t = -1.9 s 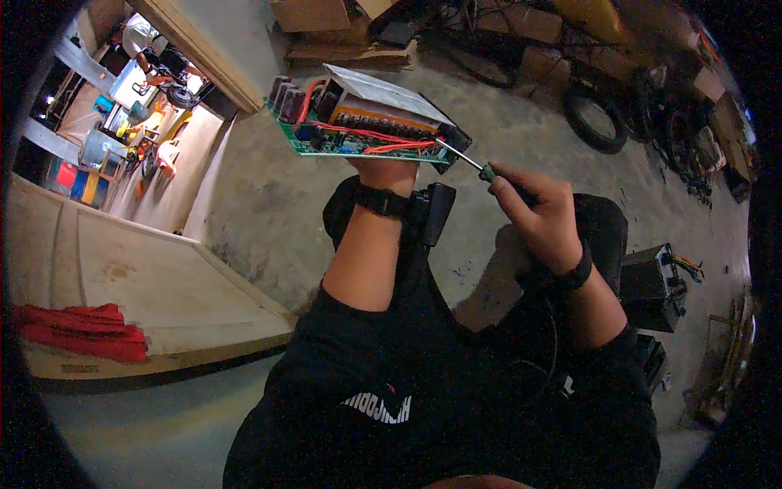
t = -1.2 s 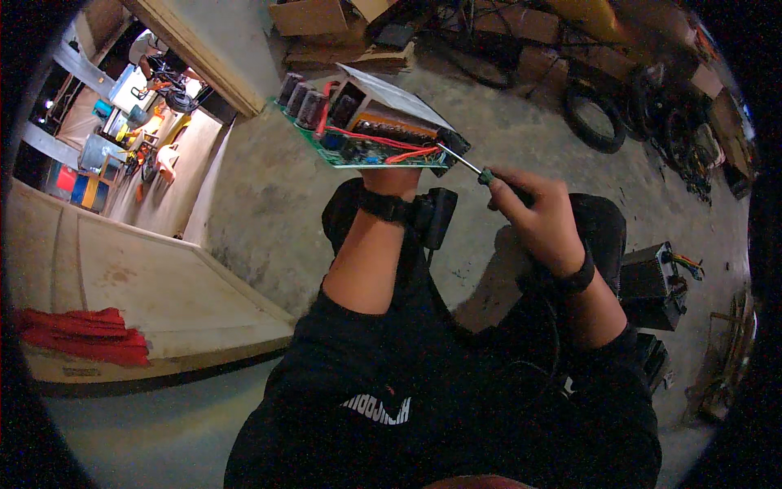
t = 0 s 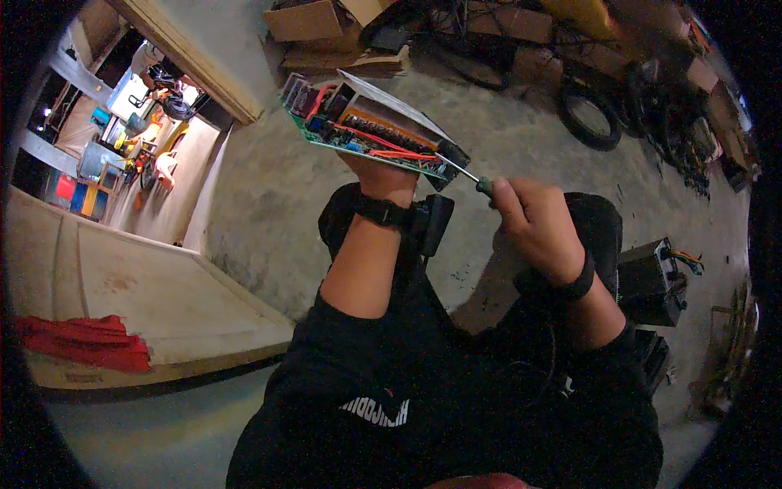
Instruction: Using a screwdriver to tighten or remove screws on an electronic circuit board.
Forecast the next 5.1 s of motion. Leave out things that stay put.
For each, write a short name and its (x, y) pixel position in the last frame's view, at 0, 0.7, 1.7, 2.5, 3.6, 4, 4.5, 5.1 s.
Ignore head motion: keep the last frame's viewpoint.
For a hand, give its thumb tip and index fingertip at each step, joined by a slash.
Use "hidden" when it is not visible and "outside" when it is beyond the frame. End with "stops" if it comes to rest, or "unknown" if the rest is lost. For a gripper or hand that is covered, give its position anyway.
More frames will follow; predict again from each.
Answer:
left hand: (366, 117)/(378, 104) (352, 115)/(374, 102) (343, 120)/(376, 102) (334, 121)/(373, 96) (342, 118)/(378, 98) (345, 120)/(380, 99) (395, 112)/(383, 102) (354, 117)/(384, 98)

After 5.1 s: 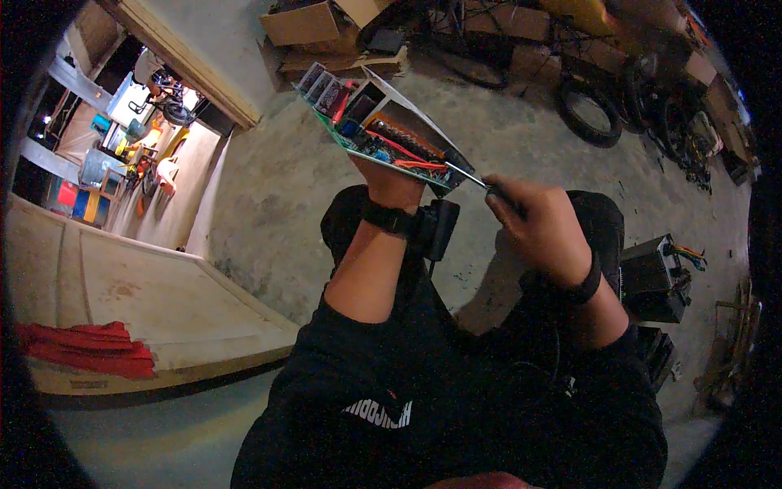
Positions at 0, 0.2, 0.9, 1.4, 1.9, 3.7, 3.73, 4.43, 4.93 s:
green circuit board with metal heatsink: (385, 131) (387, 130) (385, 131) (385, 131) (381, 129) (384, 125) (387, 124) (377, 145) (386, 150)
green and black handled screwdriver: (492, 191) (494, 192) (494, 196) (494, 195) hidden hidden hidden (493, 160) (488, 158)
left hand: (356, 125)/(385, 105) (365, 123)/(391, 106) (353, 121)/(379, 102) (370, 126)/(389, 110) (348, 121)/(377, 105) (358, 118)/(380, 104) (358, 118)/(382, 102) (421, 138)/(421, 128) (422, 135)/(425, 126)
right hand: (495, 203)/(494, 185) (495, 205)/(495, 181) (488, 205)/(492, 182) (488, 202)/(494, 187) (525, 184)/(520, 188) (674, 173)/(648, 164) (629, 140)/(614, 137) (456, 150)/(478, 154) (451, 150)/(467, 143)

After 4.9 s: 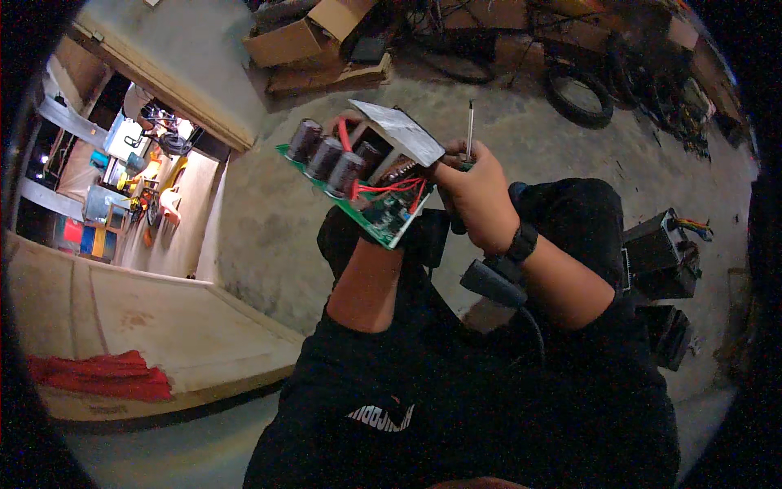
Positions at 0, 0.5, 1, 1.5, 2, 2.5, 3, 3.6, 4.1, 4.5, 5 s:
green circuit board with metal heatsink: (368, 170) (368, 170) (365, 164) (369, 161) (368, 162) (342, 164) (347, 152) (348, 154) (341, 154) (346, 156) (366, 145)
green and black handled screwdriver: (467, 165) (463, 164) (463, 162) (467, 163) (465, 166) (447, 155) (444, 151) (444, 150) (443, 148) (446, 152) (468, 154)
left hand: (401, 150)/(404, 140) (406, 151)/(409, 142) (407, 151)/(410, 142) (406, 149)/(410, 143) (398, 147)/(401, 142) (386, 151)/(389, 146) (384, 147)/(387, 144) (384, 148)/(388, 146) (384, 149)/(389, 147) (384, 150)/(389, 147) (416, 143)/(419, 141)
right hand: (429, 162)/(445, 152) (428, 162)/(443, 153) (430, 163)/(444, 149) (434, 167)/(445, 155) (432, 167)/(439, 153) (416, 164)/(428, 146) (413, 162)/(426, 144) (413, 157)/(430, 142) (411, 162)/(424, 142) (414, 164)/(429, 144) (430, 158)/(442, 148)

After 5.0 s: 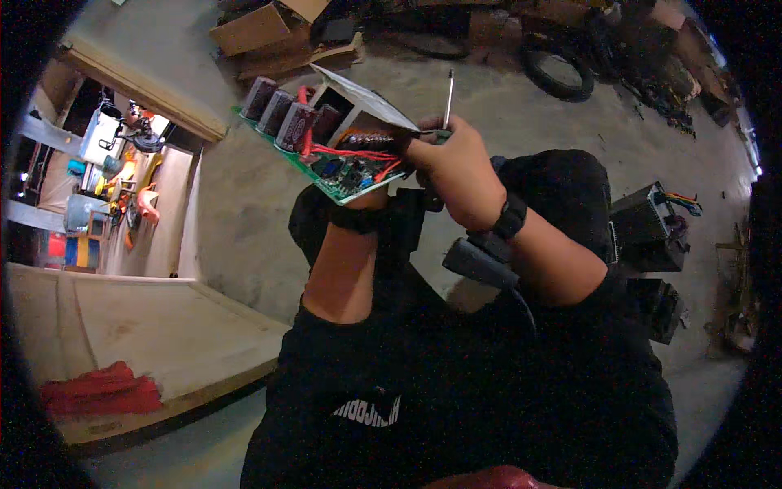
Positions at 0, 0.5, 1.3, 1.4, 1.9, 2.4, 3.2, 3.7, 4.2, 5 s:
green circuit board with metal heatsink: (335, 132) (334, 135) (364, 124) (379, 127) (398, 125) (389, 127) (411, 129) (401, 121) (318, 141) (262, 177)
green and black handled screwdriver: (444, 136) (443, 138) (453, 143) (455, 142) (458, 141) (451, 143) (449, 145) (446, 148) (479, 141) (496, 221)
left hand: (388, 127)/(392, 125) (403, 131)/(402, 128) (327, 110)/(354, 99) (326, 109)/(353, 97) (333, 102)/(358, 94) (330, 100)/(350, 92) (333, 108)/(358, 94) (326, 101)/(357, 93) (333, 130)/(295, 123) (247, 191)/(264, 177)
right hand: (403, 142)/(415, 131) (406, 143)/(415, 129) (418, 147)/(425, 132) (418, 146)/(424, 128) (419, 144)/(429, 132) (417, 148)/(422, 134) (417, 155)/(416, 148) (422, 149)/(419, 154) (453, 136)/(451, 136) (485, 227)/(488, 227)

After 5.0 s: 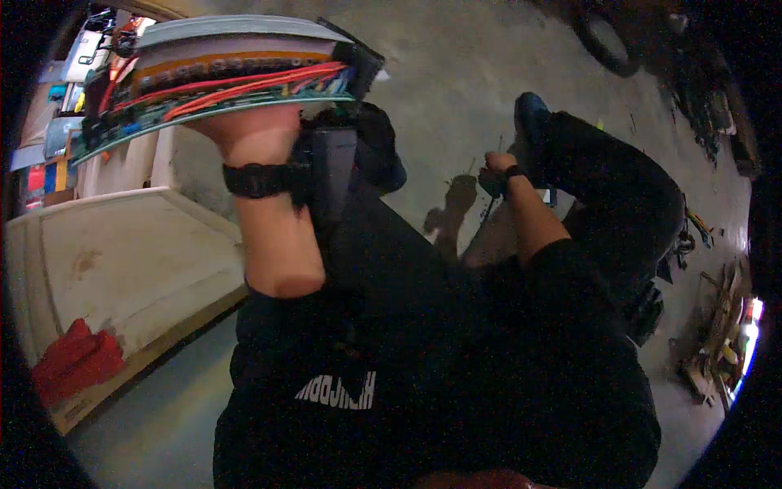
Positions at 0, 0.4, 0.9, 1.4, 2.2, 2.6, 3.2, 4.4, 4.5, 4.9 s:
green circuit board with metal heatsink: (226, 79) (229, 84) (223, 134) (250, 87) (329, 24) (319, 13) (303, 24) (315, 13) stops
green and black handled screwdriver: (499, 159) (509, 173) (473, 162) (464, 178) outside (442, 43) (428, 76) (438, 75) stops
left hand: (203, 99)/(230, 78) (244, 123)/(237, 113) (271, 157)/(248, 142) (290, 128)/(277, 110) (293, 19)/outside (301, 17)/outside (272, 27)/outside (372, 15)/(356, 4) (369, 13)/(355, 3) (353, 2)/outside
right hand: (485, 162)/(488, 163) (488, 171)/(498, 174) (472, 161)/(475, 160) (457, 175)/(464, 175) (507, 1)/outside (445, 65)/(435, 25) (428, 91)/(426, 60) (435, 81)/(429, 101) (436, 84)/(432, 101) (436, 86)/(445, 58)

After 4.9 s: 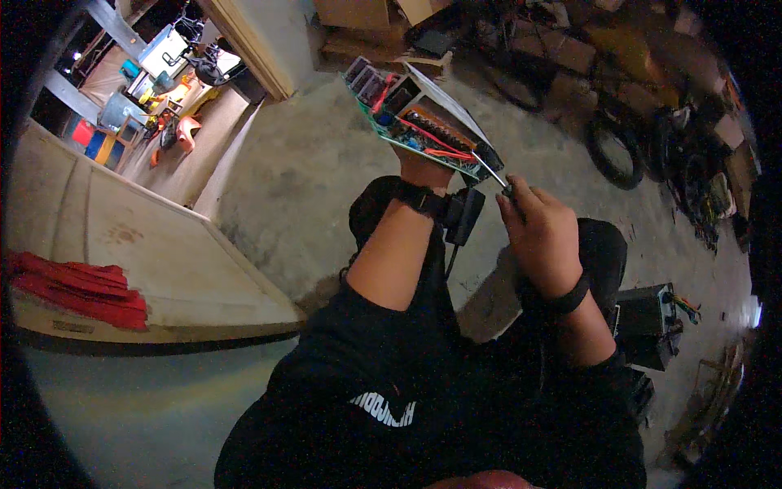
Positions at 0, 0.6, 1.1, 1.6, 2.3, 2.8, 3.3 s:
green circuit board with metal heatsink: (423, 119) (421, 120) (426, 125) (427, 124) (430, 124) (441, 125) (449, 119)
left hand: (455, 122)/(445, 98) (374, 102)/(409, 90) (391, 103)/(425, 102) (385, 103)/(420, 100) (386, 101)/(420, 101) (392, 96)/(426, 97) (399, 97)/(441, 98)
right hand: (506, 199)/(515, 180) (504, 191)/(492, 215) (508, 199)/(513, 196) (502, 211)/(496, 225) (511, 207)/(510, 179) (519, 206)/(506, 210) (515, 211)/(515, 211)

